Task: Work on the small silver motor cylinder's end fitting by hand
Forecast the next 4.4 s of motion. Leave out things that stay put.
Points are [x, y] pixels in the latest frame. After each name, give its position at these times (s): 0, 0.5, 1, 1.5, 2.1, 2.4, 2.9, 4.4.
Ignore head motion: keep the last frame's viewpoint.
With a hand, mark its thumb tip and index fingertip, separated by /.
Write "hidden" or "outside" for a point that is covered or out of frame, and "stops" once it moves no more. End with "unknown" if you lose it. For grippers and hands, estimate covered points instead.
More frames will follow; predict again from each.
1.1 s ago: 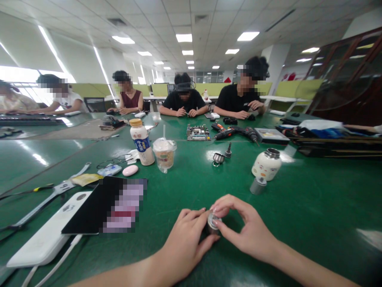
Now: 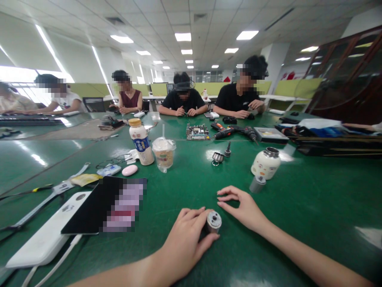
tiny dark metal end fitting: [218, 199] [214, 209] hidden hidden hidden hidden [218, 196] hidden
right hand: [219, 202]/[218, 194] [217, 210]/[220, 205] [214, 218]/[216, 217] [214, 217]/[215, 216] [219, 221]/[210, 214] [218, 221]/[211, 212] [221, 201]/[224, 191] [214, 218]/[216, 214]

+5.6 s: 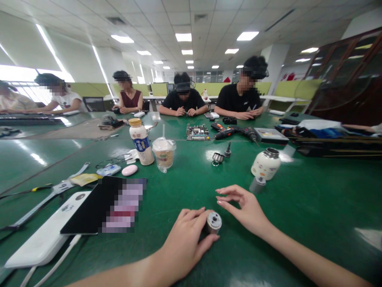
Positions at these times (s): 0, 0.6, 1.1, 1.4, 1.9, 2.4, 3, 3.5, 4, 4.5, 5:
tiny dark metal end fitting: [217, 199] hidden hidden hidden [215, 202] [215, 206] hidden hidden hidden [218, 199] [221, 204]
left hand: [215, 238]/[216, 218] [215, 236]/[218, 222] [215, 237]/[219, 218] [214, 236]/[217, 220] [216, 239]/[216, 219] [215, 239]/[216, 218] [214, 237]/[217, 219] [213, 237]/[216, 223] [215, 237]/[219, 218] [215, 238]/[216, 217] [205, 208]/[213, 200]
right hand: [218, 202]/[220, 195] [213, 218]/[211, 218] [214, 219]/[213, 214] [216, 220]/[210, 218] [218, 206]/[221, 203] [218, 209]/[225, 204] [213, 218]/[216, 220] [215, 219]/[211, 217] [212, 217]/[214, 212] [219, 201]/[219, 197] [234, 191]/[231, 194]

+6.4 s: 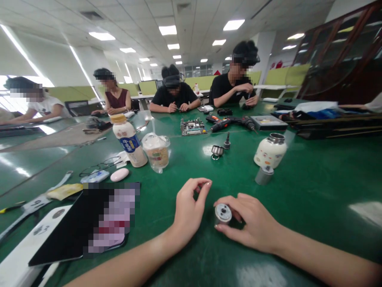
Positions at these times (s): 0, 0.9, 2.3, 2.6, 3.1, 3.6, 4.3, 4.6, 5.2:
small silver motor cylinder: [223, 216] [225, 207] [223, 206] [223, 203] [224, 199] [225, 199] [224, 203] stops
tiny dark metal end fitting: hidden hidden [216, 183] [213, 190] hidden hidden hidden [217, 181] [211, 189]
left hand: [210, 186]/[213, 186] [226, 201]/[231, 195] [214, 187]/[216, 184] [213, 193]/[213, 189] [221, 191]/[223, 187] [222, 194]/[230, 187] [225, 194]/[223, 192] [214, 184]/[212, 182] [210, 189]/[206, 181]
right hand: [217, 227]/[218, 212] [218, 215]/[221, 206] [219, 216]/[224, 209] [218, 215]/[222, 201] [218, 210]/[225, 205] [220, 208]/[225, 205] [218, 213]/[223, 206] [217, 214]/[222, 206] [218, 214]/[221, 204]

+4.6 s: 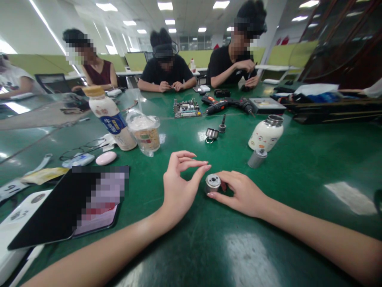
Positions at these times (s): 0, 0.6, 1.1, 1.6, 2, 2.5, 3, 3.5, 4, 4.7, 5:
tiny dark metal end fitting: [209, 164] [203, 172] [215, 175] hidden hidden hidden [203, 175] [206, 166] [206, 169] [205, 172] [205, 173]
left hand: [206, 167]/[204, 165] [202, 172]/[198, 164] [211, 177]/[209, 170] [215, 180]/[216, 172] [216, 180]/[216, 171] [215, 179]/[211, 178] [202, 176]/[199, 170] [204, 171]/[197, 164] [212, 180]/[216, 172] [214, 178]/[206, 169] [204, 174]/[201, 169]

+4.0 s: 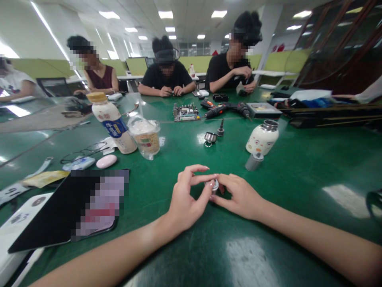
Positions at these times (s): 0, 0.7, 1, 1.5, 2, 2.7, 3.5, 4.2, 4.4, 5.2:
tiny dark metal end fitting: [204, 172] [204, 175] [203, 176] hidden hidden hidden [201, 169] [212, 182] [207, 180] [195, 177]
left hand: [210, 183]/[214, 175] [212, 180]/[204, 172] [203, 177]/[199, 172] [204, 181]/[205, 169] [215, 182]/[208, 169] [215, 181]/[208, 165] [201, 170]/[195, 159] [213, 184]/[216, 167] [214, 181]/[211, 160] [198, 178]/[193, 163]

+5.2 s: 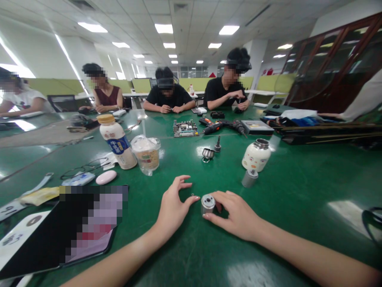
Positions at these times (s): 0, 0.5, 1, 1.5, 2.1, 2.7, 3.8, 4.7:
tiny dark metal end fitting: [193, 194] [211, 197] [209, 193] [207, 190] [197, 187] hidden [195, 192] hidden
left hand: [196, 195]/[191, 179] [208, 196]/[203, 189] [207, 199]/[209, 189] [203, 192]/[202, 189] [196, 189]/[192, 180] [207, 200]/[210, 193] [195, 193]/[195, 188] [210, 199]/[208, 188]

